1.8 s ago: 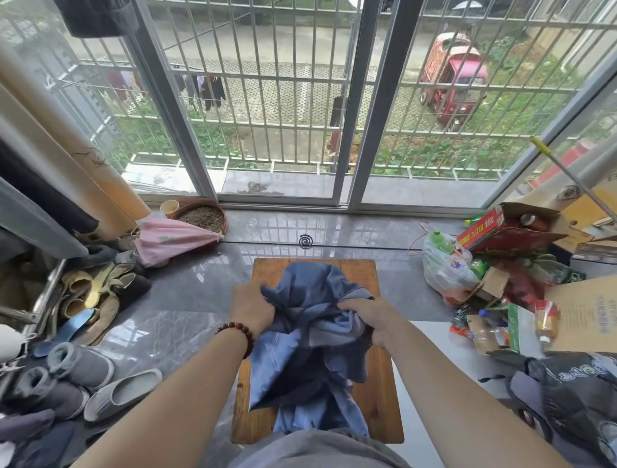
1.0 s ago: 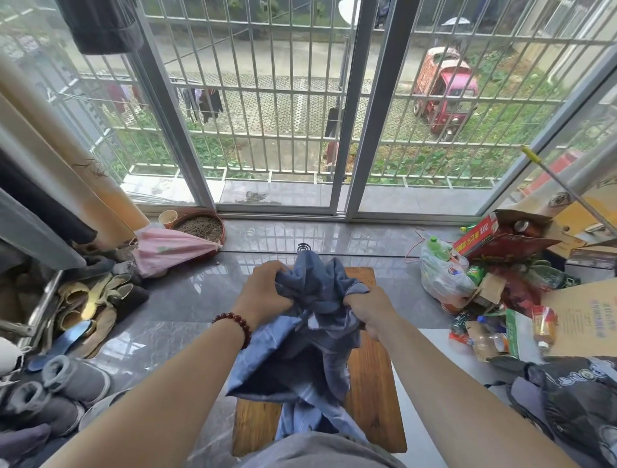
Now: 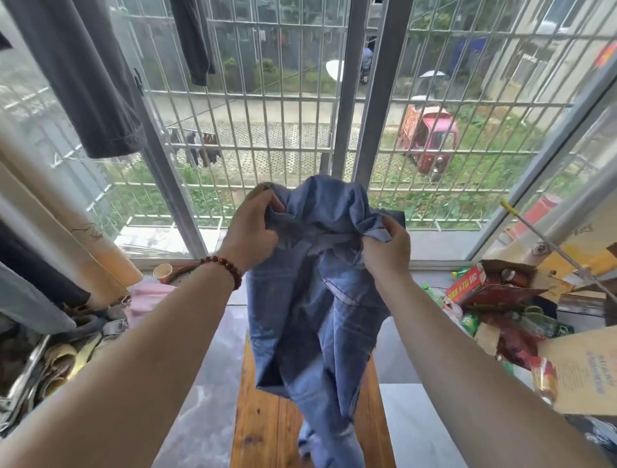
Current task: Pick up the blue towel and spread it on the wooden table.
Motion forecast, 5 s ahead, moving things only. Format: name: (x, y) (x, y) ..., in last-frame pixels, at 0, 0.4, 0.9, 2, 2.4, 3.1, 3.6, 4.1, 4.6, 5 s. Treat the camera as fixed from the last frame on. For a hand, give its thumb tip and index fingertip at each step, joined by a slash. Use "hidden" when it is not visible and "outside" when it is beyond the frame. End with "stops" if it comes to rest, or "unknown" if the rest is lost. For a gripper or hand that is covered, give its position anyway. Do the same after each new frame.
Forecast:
blue checked towel: (318, 290) (324, 251) (304, 345) (299, 384) (294, 386) (293, 393) (275, 402) (270, 412) (280, 431) outside
left hand: (268, 230)/(279, 218) (267, 228)/(269, 223) (253, 349)/(260, 338) (214, 389)/(222, 375) (214, 395)/(229, 390) outside/(230, 390) (173, 422)/(185, 411) (159, 435)/(172, 432) (159, 464)/(179, 443) outside
right hand: (369, 230)/(358, 221) (370, 235)/(365, 223) (339, 340)/(339, 348) (366, 396)/(361, 380) (355, 400)/(362, 390) (360, 404)/(360, 393) (361, 411)/(360, 405) (356, 439)/(352, 423) outside/(366, 455) outside

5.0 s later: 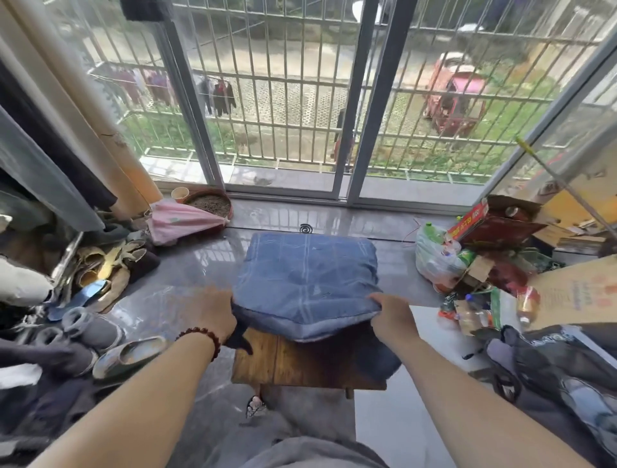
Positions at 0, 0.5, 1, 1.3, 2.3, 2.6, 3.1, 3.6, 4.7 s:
blue checked towel: (307, 284) (310, 283) (312, 289) (319, 307) (327, 282) (324, 277) (327, 284) (324, 285) (307, 293)
left hand: (226, 305)/(232, 300) (236, 326)/(235, 327) (235, 330)/(239, 324) (255, 326)/(263, 325) (258, 295)/(259, 286) (221, 269)/(227, 270) (257, 266)/(264, 265) (231, 295)/(237, 291) (137, 310)/(146, 295)
right hand: (375, 316)/(362, 302) (412, 336)/(394, 324) (403, 348)/(394, 342) (379, 349)/(372, 333) (288, 285)/(285, 285) (292, 266)/(295, 267) (272, 278)/(276, 282) (258, 306)/(265, 293) (184, 312)/(179, 318)

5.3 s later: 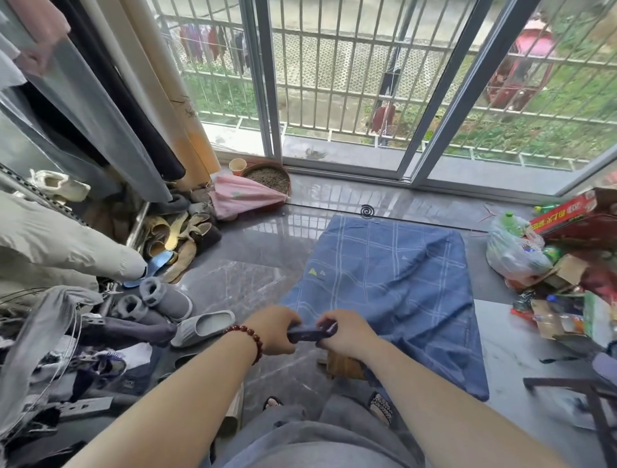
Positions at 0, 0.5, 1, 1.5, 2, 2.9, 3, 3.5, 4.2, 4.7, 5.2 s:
blue checked towel: (393, 288) (396, 300) (396, 300) (396, 300) (396, 300) (403, 298) (403, 298) (402, 305) (402, 297) stops
left hand: (293, 339)/(298, 337) (343, 318)/(346, 305) (410, 324)/(412, 313) (430, 335)/(432, 331) (398, 339)/(403, 335) (386, 320)/(387, 308) (386, 320)/(387, 309) (407, 330)/(406, 315) (404, 329)/(399, 311) (388, 293)/(385, 279) (381, 248)/(377, 235)
right hand: (318, 342)/(315, 331) (360, 323)/(360, 314) (432, 329)/(427, 321) (458, 341)/(453, 338) (437, 326)/(432, 323) (426, 315)/(435, 301) (427, 315)/(435, 301) (448, 315)/(447, 299) (419, 320)/(418, 304) (408, 290)/(408, 276) (402, 254)/(408, 241)

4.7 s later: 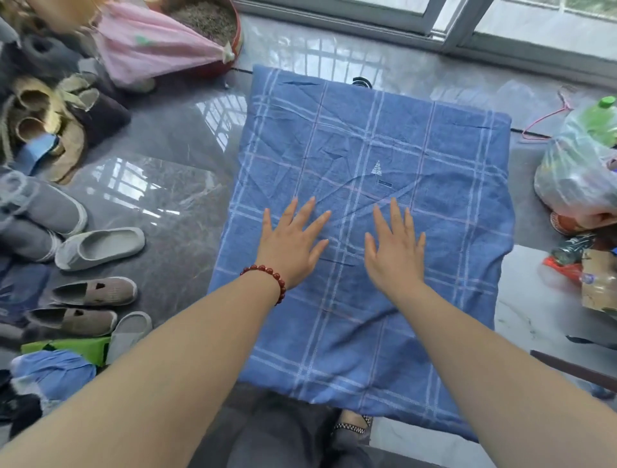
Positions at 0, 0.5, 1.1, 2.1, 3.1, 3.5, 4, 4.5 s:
blue checked towel: (364, 241) (363, 232) (365, 210) (364, 237) (366, 257) (381, 265) (368, 265) (360, 263)
left hand: (326, 237)/(328, 206) (337, 142)/(336, 113) (307, 106)/(303, 109) (371, 227)/(370, 190) (422, 337)/(416, 328) (446, 344)/(442, 341) (429, 360)/(425, 322) (345, 357)/(342, 318)
right hand: (369, 232)/(378, 204) (379, 157)/(398, 131) (385, 113)/(386, 114) (390, 203)/(402, 180) (459, 348)/(472, 332) (490, 345)/(490, 348) (488, 350)/(494, 344) (382, 361)/(395, 325)

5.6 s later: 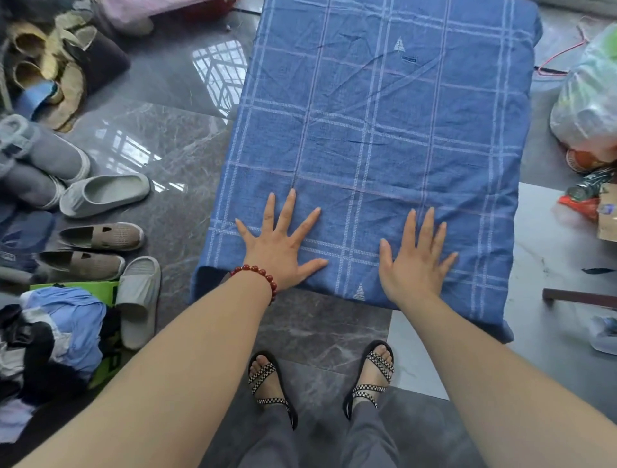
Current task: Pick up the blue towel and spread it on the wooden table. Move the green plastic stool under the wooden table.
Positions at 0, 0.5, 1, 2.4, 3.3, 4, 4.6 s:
left hand: (329, 256)/(318, 204) (362, 207)/(356, 169) (363, 207)/(357, 167) unknown
right hand: (385, 239)/(416, 210) (398, 200)/(418, 172) (399, 199)/(419, 169) unknown

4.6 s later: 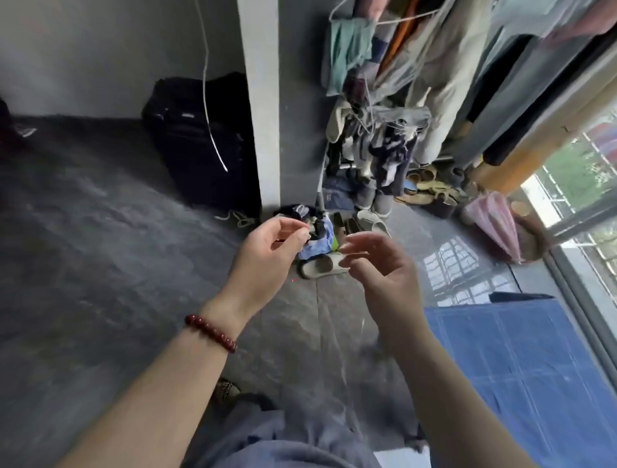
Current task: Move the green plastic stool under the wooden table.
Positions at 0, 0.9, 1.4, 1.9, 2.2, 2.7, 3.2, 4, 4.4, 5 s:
left hand: (306, 228)/(314, 228) outside outside outside outside outside outside outside outside unknown
right hand: (350, 263)/(342, 245) outside outside outside outside outside outside outside outside unknown

